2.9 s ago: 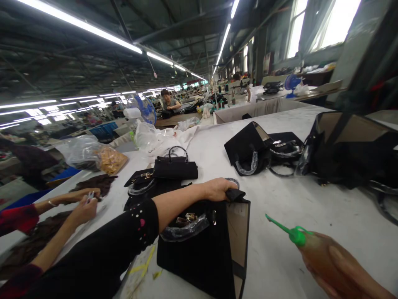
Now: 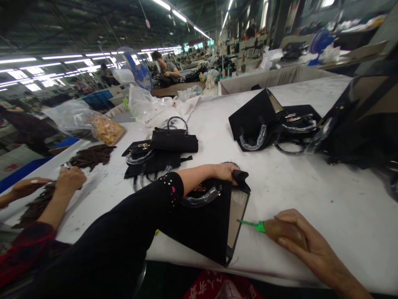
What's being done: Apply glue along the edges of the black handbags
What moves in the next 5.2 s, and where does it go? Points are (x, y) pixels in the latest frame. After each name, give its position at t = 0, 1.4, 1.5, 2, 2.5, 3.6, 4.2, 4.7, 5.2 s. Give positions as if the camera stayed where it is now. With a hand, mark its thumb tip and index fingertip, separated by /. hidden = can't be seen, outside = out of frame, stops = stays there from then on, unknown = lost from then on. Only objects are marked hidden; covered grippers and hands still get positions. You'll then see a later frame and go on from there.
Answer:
black handbag with plastic-wrapped handles: (205, 218) (206, 219) (207, 220) (205, 219) (205, 219) (210, 208) (213, 206) (212, 208) (211, 209)
glue bottle with green nozzle: (282, 233) (282, 273) (284, 262) (284, 268) (285, 270) (278, 218) (282, 216) (279, 224) (281, 226)
left hand: (236, 187)/(239, 184) (236, 187)/(239, 184) (236, 188)/(239, 184) (236, 187)/(240, 184) (236, 187)/(240, 184) (222, 181)/(225, 187) (221, 184)/(228, 189) (220, 188)/(229, 192) (220, 190)/(227, 194)
right hand: (281, 237)/(280, 223) (280, 276)/(273, 255) (282, 270)/(277, 251) (279, 269)/(275, 260) (279, 259)/(273, 258) (276, 217)/(279, 210) (280, 214)/(282, 208) (275, 220)/(276, 212) (278, 223)/(278, 216)

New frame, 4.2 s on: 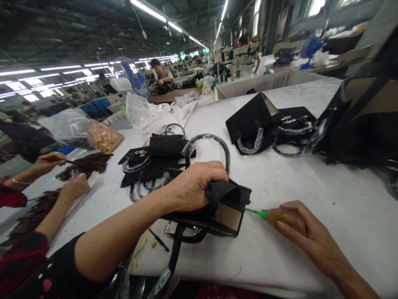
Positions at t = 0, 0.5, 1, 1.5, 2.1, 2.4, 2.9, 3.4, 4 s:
black handbag with plastic-wrapped handles: (211, 214) (211, 217) (210, 217) (209, 219) (210, 228) (209, 233) (209, 236) (211, 240) (212, 240)
glue bottle with green nozzle: (284, 221) (282, 231) (285, 232) (283, 231) (285, 232) (285, 237) (284, 246) (291, 251) (288, 254)
left hand: (219, 191)/(227, 196) (218, 194)/(228, 198) (219, 197)/(226, 200) (222, 201)/(225, 203) (222, 216)/(224, 213) (226, 226)/(224, 218) (222, 228)/(226, 222) (222, 236)/(226, 230) (220, 232)/(226, 229)
right hand: (282, 220)/(284, 212) (278, 226)/(278, 218) (280, 229)/(280, 221) (280, 231)/(281, 222) (281, 232)/(282, 223) (280, 239)/(281, 229) (277, 244)/(276, 234) (281, 242)/(279, 234) (280, 239)/(277, 237)

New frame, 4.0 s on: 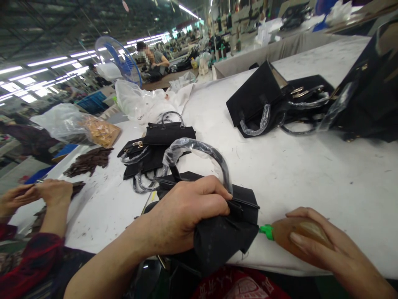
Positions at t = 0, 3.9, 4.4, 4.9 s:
black handbag with plastic-wrapped handles: (213, 233) (207, 234) (194, 204) (191, 162)
left hand: (223, 223)/(229, 219) (219, 218)/(223, 213) (201, 188)/(195, 184) (197, 230)/(174, 232)

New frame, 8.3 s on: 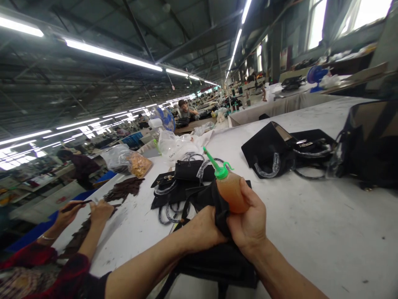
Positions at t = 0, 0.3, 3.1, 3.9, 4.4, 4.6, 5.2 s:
black handbag with plastic-wrapped handles: (211, 245) (212, 233) (231, 258) stops
glue bottle with green nozzle: (232, 192) (245, 196) (339, 247) (332, 245) (340, 260) (340, 256) (345, 277)
left hand: (233, 243)/(231, 235) (214, 228)/(218, 223) (249, 215)/(255, 214) (248, 213)/(254, 214) unknown
right hand: (240, 180)/(234, 178) (253, 183)/(248, 179) (330, 243)/(325, 233) (326, 241)/(322, 232) (334, 260)/(327, 247) (334, 258)/(328, 244) (336, 274)/(328, 258)

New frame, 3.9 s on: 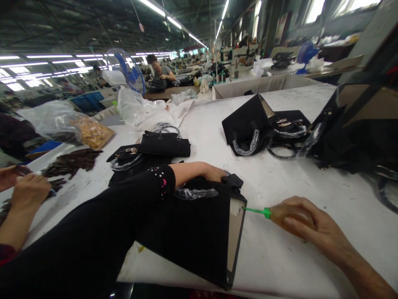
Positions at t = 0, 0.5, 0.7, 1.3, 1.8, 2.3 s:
glue bottle with green nozzle: (290, 218) (293, 230) (293, 227) (294, 244) (296, 263) (297, 266)
right hand: (286, 216)/(283, 207) (288, 232)/(285, 220) (289, 229)/(286, 217) (287, 243)/(283, 229) (288, 259)/(281, 243) (293, 275)/(285, 253)

